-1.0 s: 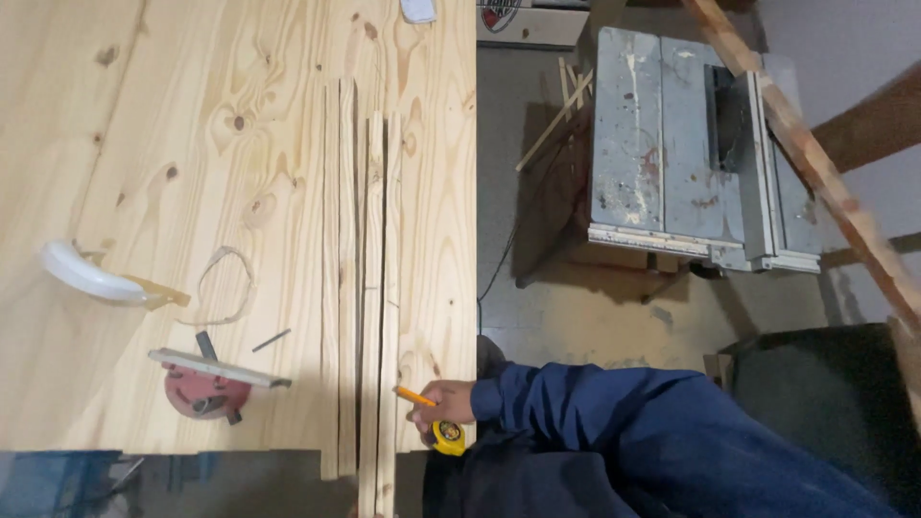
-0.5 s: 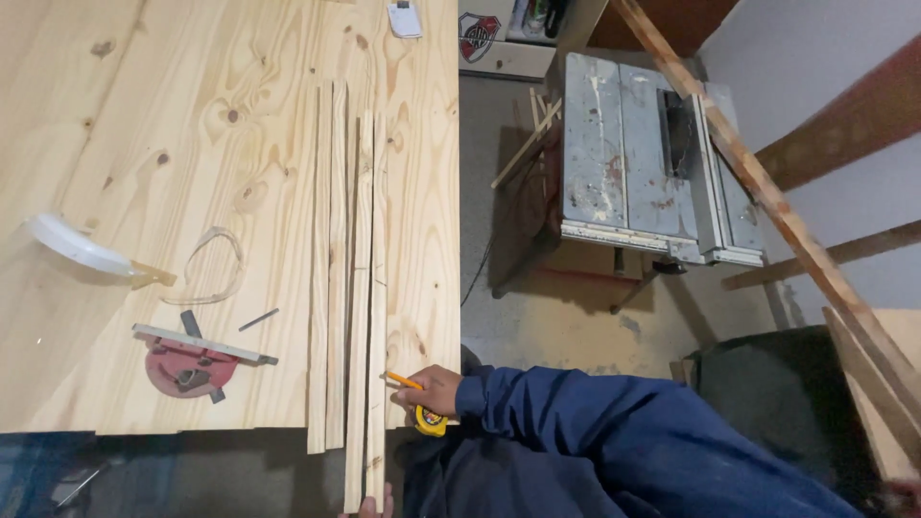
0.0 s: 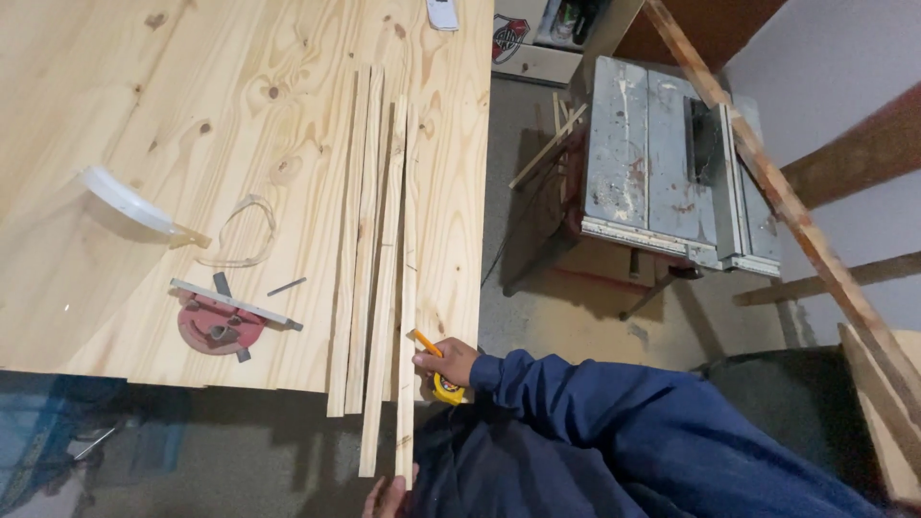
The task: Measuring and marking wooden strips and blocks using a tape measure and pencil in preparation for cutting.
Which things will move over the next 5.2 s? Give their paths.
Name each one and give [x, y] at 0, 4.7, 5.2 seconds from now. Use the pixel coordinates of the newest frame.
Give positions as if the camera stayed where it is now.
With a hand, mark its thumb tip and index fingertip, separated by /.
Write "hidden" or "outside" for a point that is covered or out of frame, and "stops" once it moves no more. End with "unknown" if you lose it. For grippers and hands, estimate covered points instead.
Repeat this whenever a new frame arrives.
yellow tape measure: [448, 388] [487, 274] [486, 276]
orange pencil: [429, 344] [496, 230] [497, 232]
light brown wooden strip: [409, 288] [531, 42] [533, 39]
right hand: [414, 354]/[425, 373] [451, 239]/[467, 225] [460, 243]/[459, 212]

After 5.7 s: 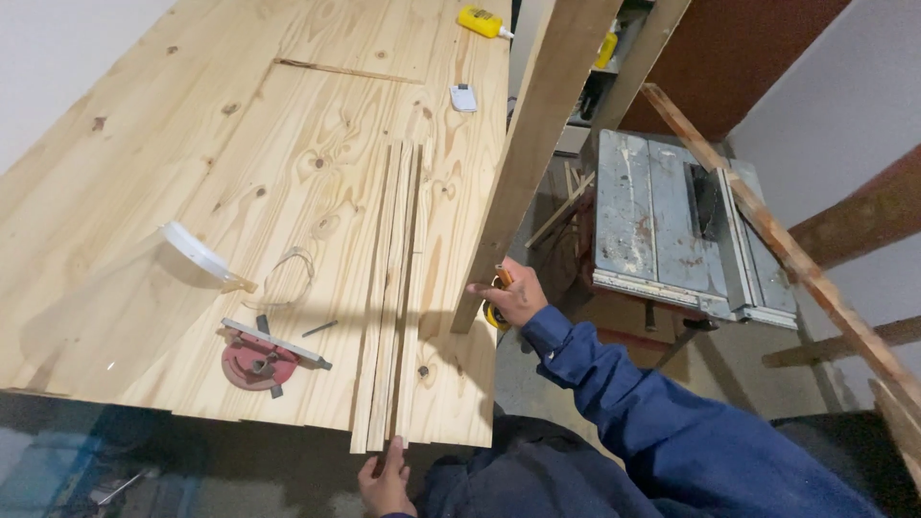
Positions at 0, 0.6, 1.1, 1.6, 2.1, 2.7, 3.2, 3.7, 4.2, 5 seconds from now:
light brown wooden strip: [532, 129] [532, 140] [528, 147] [528, 150] [530, 155] [534, 157] [534, 156] [535, 165] [535, 167] [527, 170]
light brown wooden strip: [376, 292] [376, 292] [376, 292] [376, 292] [376, 292] [376, 292] [368, 292] [365, 291] [364, 292] [349, 291]
left hand: [395, 437]/[372, 462] [372, 455]/[357, 471] [369, 458]/[389, 464] [373, 458]/[389, 458] [390, 470]/[373, 484] [403, 470]/[348, 473] [339, 450]/[358, 459] [335, 450]/[357, 453] [363, 442]/[340, 440] [325, 450]/[358, 442]
right hand: [469, 284]/[489, 282] [469, 289]/[476, 271] [469, 289]/[475, 270] [469, 287]/[476, 271] [468, 287]/[479, 270] [470, 286]/[473, 262] [470, 284]/[476, 263] [471, 284]/[475, 256] stops

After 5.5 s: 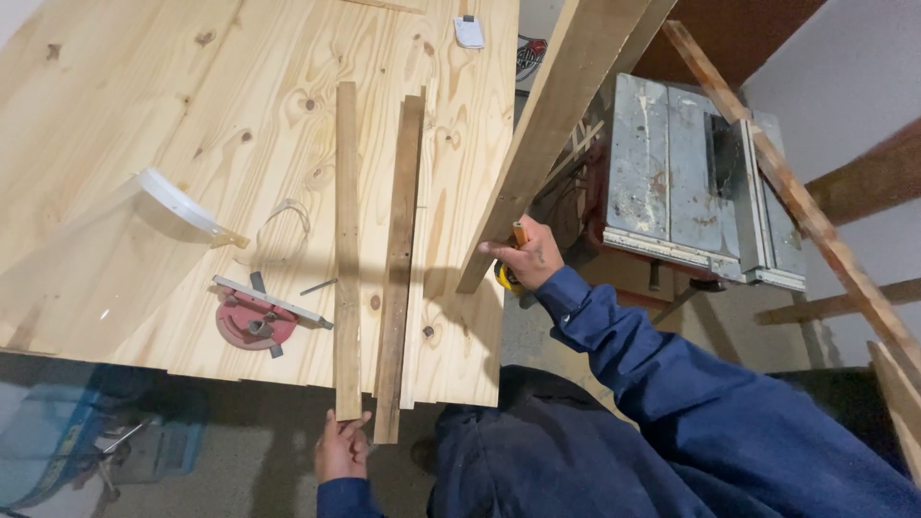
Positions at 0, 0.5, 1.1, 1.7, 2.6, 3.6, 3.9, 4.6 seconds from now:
yellow tape measure: [508, 276] [507, 276] [508, 264] [512, 271] [512, 278] [513, 279] [515, 279] [526, 283]
light brown wooden strip: [550, 115] [561, 109] [546, 64] [564, 92] [580, 27] [568, 81] [569, 91] [562, 110]
light brown wooden strip: [347, 248] [347, 240] [344, 215] [297, 39] outside [224, 10] [232, 55] [244, 63]
left hand: [330, 410]/[352, 412] [323, 359]/[318, 356] [356, 241]/[332, 237] [343, 164]/[294, 115] [331, 176]/[304, 161] [344, 191]/[313, 189] [338, 194]/[310, 152] [350, 182]/[304, 147]
right hand: [482, 244]/[486, 213] [481, 245]/[485, 219] [486, 236]/[499, 232] [489, 244]/[510, 237] [485, 240]/[495, 225] [486, 244]/[499, 232] [489, 246]/[501, 233] [500, 256]/[504, 239]

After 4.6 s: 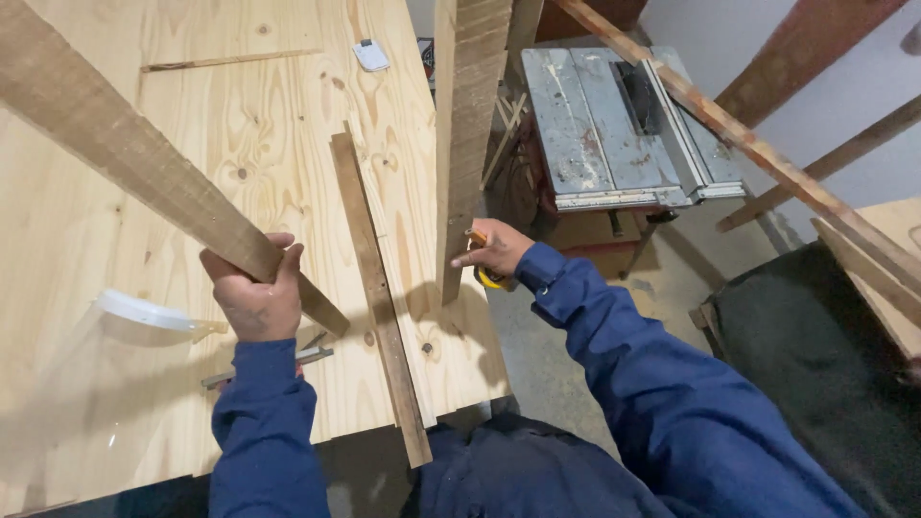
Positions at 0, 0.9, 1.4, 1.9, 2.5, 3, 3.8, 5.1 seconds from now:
yellow tape measure: [491, 278] [500, 252] [487, 242] [487, 259] [470, 293] [490, 345] [509, 347] [513, 314]
orange pencil: [476, 239] hidden hidden [464, 235] [448, 257] [463, 295] [483, 303] [472, 289]
light brown wooden strip: [469, 115] [528, 82] [479, 76] [481, 65] [441, 82] [438, 215] [454, 267] [450, 256]
light brown wooden strip: [158, 176] [176, 194] [193, 198] [198, 199] [200, 168] [332, 260] [409, 269] [423, 273]
left hand: [296, 247]/[242, 230] [277, 249]/[228, 251] [275, 248]/[234, 255] [283, 256]/[246, 234] [307, 249]/[250, 249] [365, 315]/[331, 305] [447, 312]/[424, 300] [494, 329]/[440, 313]
right hand: [459, 262]/[458, 246] [461, 255]/[434, 250] [447, 249]/[425, 249] [446, 262]/[435, 257] [443, 267]/[442, 249] [448, 318]/[450, 307] [470, 312]/[478, 322] [467, 303]/[481, 299]

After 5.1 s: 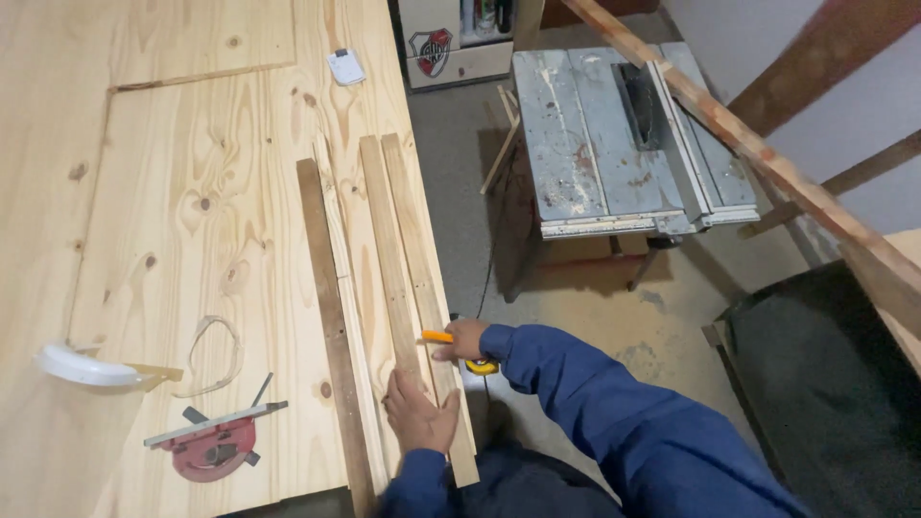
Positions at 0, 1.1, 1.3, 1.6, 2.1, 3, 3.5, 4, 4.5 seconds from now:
yellow tape measure: [482, 366] hidden hidden hidden hidden [475, 141] [473, 124] [473, 111] [486, 110]
orange pencil: [437, 337] [506, 383] [526, 365] [510, 298] [425, 169] [444, 128] [447, 130] [449, 118] [464, 123]
light brown wooden strip: [426, 288] [400, 292] [402, 259] stops
light brown wooden strip: [401, 302] [373, 307] [380, 272] stops
left hand: [456, 386]/[399, 366] [444, 328]/[385, 321] [431, 254]/[377, 242] [416, 245]/[377, 230] [428, 209]/[432, 204] [365, 160]/[358, 157] [401, 145]/[363, 117] stops
right hand: [429, 355]/[450, 345] [510, 392]/[526, 399] [541, 369]/[543, 371] [510, 314]/[512, 323] [420, 158]/[411, 175] [447, 132]/[456, 140] [449, 132]/[460, 141] [452, 123]/[468, 120] [464, 126]/[478, 130]

